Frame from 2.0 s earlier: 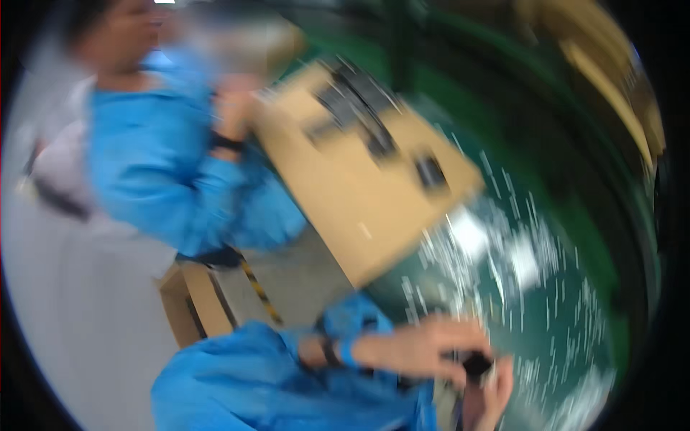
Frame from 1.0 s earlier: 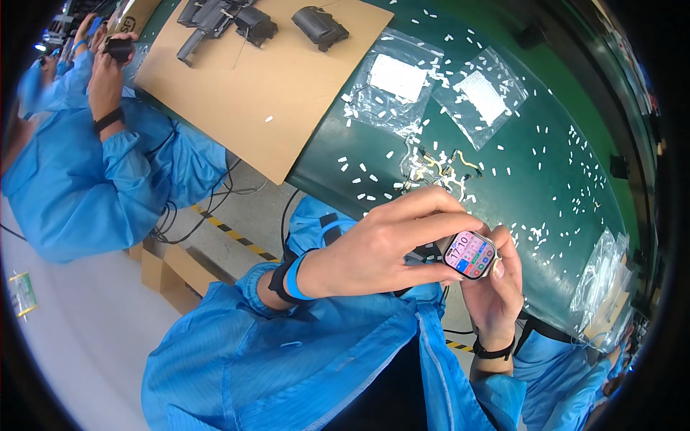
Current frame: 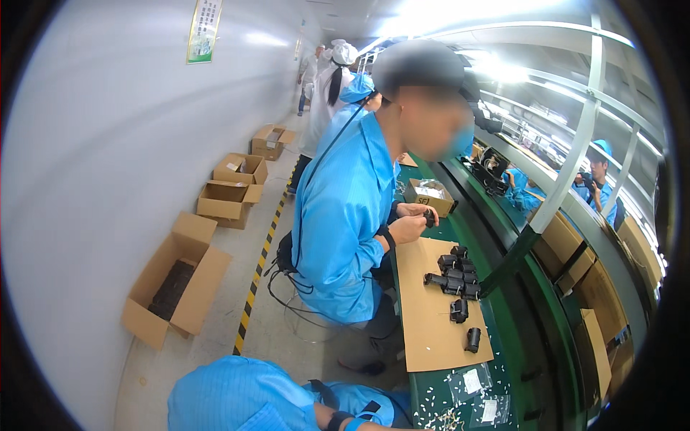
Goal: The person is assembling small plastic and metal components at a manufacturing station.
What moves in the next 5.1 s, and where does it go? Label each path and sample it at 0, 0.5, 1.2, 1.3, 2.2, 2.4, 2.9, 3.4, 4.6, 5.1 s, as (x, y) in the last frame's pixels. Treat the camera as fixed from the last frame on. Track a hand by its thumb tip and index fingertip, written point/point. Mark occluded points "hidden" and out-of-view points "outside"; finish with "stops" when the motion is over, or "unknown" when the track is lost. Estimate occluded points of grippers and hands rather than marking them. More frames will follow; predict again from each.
left hand: outside outside outside outside (496, 393)/(508, 289) (479, 420)/(505, 309) (511, 387)/(520, 288) (435, 408)/(452, 391) (454, 419)/(463, 414) (452, 427)/(464, 420)
right hand: (302, 407)/(311, 396) (316, 403)/(323, 393) (327, 405)/(333, 395) (329, 407)/(335, 397) outside outside outside outside outside/(474, 430) outside

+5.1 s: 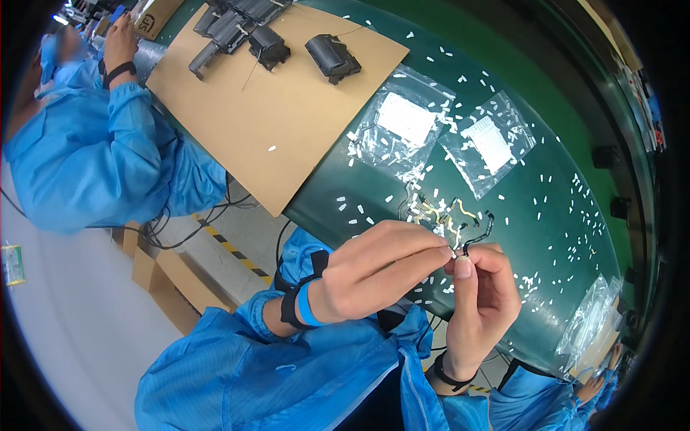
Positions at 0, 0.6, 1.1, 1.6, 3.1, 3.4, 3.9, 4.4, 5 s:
black plastic housing: (332, 58) (332, 58) (332, 58) (332, 58) (347, 188) (373, 207) (405, 211) (361, 186) (421, 226)
black and gold flex cable: (482, 234) (490, 243) (448, 247) (456, 251) (458, 246) (458, 261) (447, 244) hidden hidden
left hand: (432, 261)/(442, 250) (403, 231)/(411, 216) (427, 260)/(435, 246) (357, 100)/(339, 33) (278, 191)/(374, 139) (294, 222)/(387, 154) (355, 231)/(405, 149) (335, 189)/(366, 138) (390, 219)/(430, 181)
right hand: (451, 264)/(461, 257) (454, 268)/(462, 263) (457, 263)/(467, 256) (460, 262)/(463, 264) (476, 288)/(480, 284) (474, 294)/(475, 292) (457, 264)/(462, 261) (434, 235)/(453, 221) (459, 259)/(475, 229)

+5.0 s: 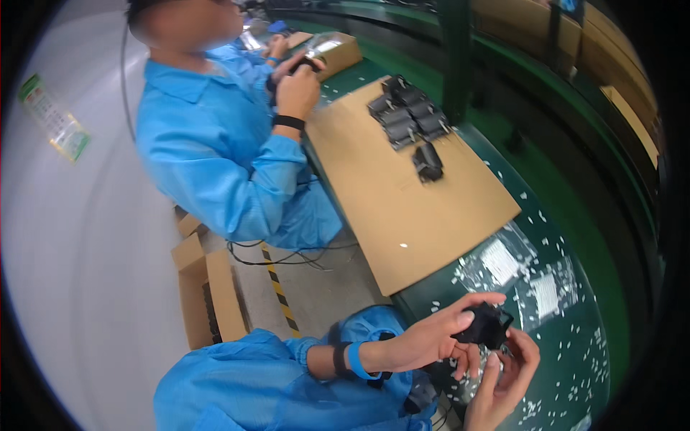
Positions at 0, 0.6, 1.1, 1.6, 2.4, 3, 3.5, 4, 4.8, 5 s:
black plastic housing: (484, 325) (467, 332) (446, 357) (452, 358) (450, 361) (450, 367) (469, 355) (479, 354) (483, 354) (482, 339)
black and gold flex cable: hidden (503, 336) (475, 355) hidden hidden hidden hidden hidden (495, 370) (500, 354)
left hand: (470, 314)/(497, 299) (442, 301)/(483, 312) (469, 332)/(485, 329) (472, 340)/(476, 340) (469, 337)/(473, 341) (464, 359)/(475, 344) (458, 363)/(473, 349) (463, 357)/(477, 347) (462, 361)/(470, 353) (457, 354)/(465, 345)
right hand: (497, 356)/(515, 337) (490, 351)/(500, 344) (480, 356)/(495, 351) (482, 363)/(484, 350) (476, 374)/(480, 353) (469, 368)/(484, 356) (468, 367)/(482, 364) (471, 366)/(483, 366) (469, 367)/(481, 365) (481, 366)/(491, 362)

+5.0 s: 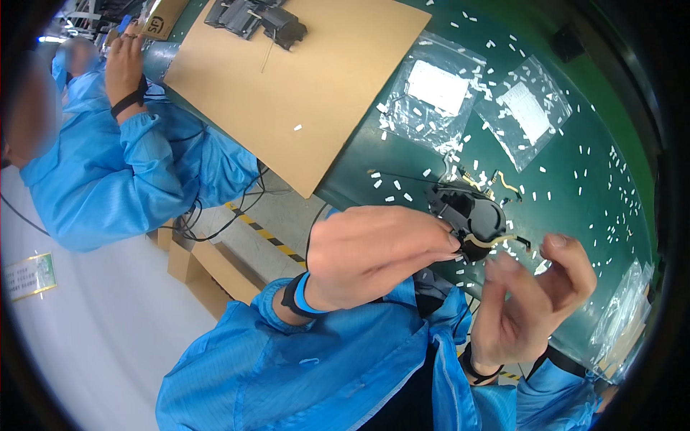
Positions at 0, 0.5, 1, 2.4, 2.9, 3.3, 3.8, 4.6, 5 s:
black plastic housing: (469, 219) (446, 196) (449, 195) (442, 211) (485, 214) (502, 312) (569, 184) (580, 40) (580, 40)
left hand: (440, 254)/(444, 241) (430, 260)/(450, 237) (442, 246)/(458, 237) (439, 236)/(437, 219) (447, 242)/(444, 230) (477, 287)/(493, 268) (388, 253)/(399, 238) (443, 261)/(456, 244) (444, 242)/(459, 232)
right hand: (482, 261)/(493, 262) (472, 248)/(482, 239) (475, 247)/(487, 241) (469, 250)/(473, 225) (482, 263)/(492, 232) (551, 263)/(527, 215) (535, 17)/(536, 10) (537, 242)/(540, 221) (527, 211)/(528, 206)

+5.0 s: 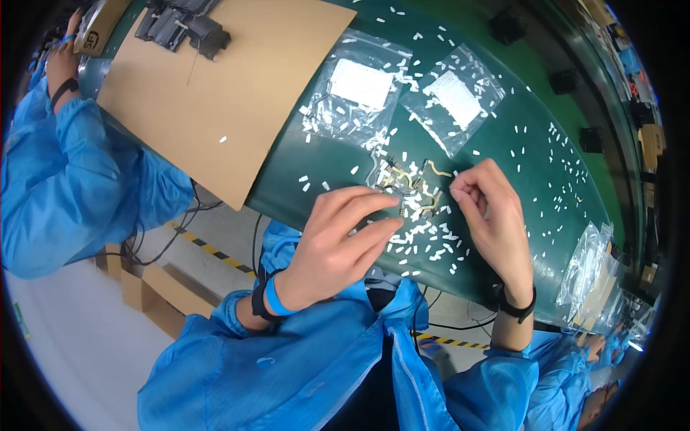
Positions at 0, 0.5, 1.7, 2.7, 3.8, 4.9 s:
black plastic housing: (169, 30) (169, 30) (169, 30) (169, 30) (169, 30) (410, 188)
black and gold flex cable: hidden (462, 206) (467, 212) (455, 225) (417, 233) (430, 246)
left hand: (382, 234)/(394, 223) (421, 214)/(432, 184) (403, 224)/(414, 201) (375, 207)/(385, 188) (230, 51)/(217, 27) (353, 228)/(395, 223)
right hand: (463, 193)/(464, 188) (477, 216)/(483, 212) (422, 230)/(440, 224) (426, 245)/(438, 239) (427, 239)/(431, 238) (444, 245)/(457, 243)

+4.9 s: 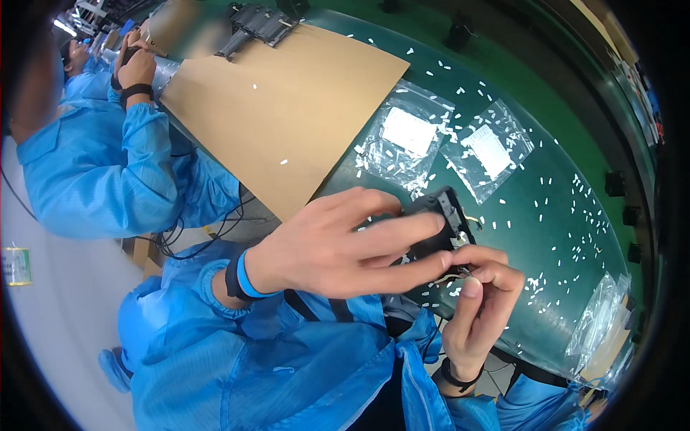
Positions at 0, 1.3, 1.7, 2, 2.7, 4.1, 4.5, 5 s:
black plastic housing: (440, 224) (408, 232) (407, 234) (409, 241) (408, 245) (397, 280) (392, 277) (433, 247)
black and gold flex cable: (451, 277) (461, 271) (455, 273) (445, 269) (458, 264) (438, 281) (433, 278) hidden
left hand: (389, 253)/(424, 251) (370, 243)/(420, 204) (373, 246)/(416, 199) (381, 257)/(418, 206) (384, 265)/(417, 200) (413, 277)/(437, 253) (411, 273)/(427, 243) (458, 269)/(454, 223)
right hand: (463, 278)/(474, 276) (442, 303)/(468, 299) (439, 302)/(462, 300) (434, 297)/(451, 294) (459, 275)/(475, 271) (453, 268)/(465, 256) (450, 280)/(439, 270) (471, 273)/(474, 255)

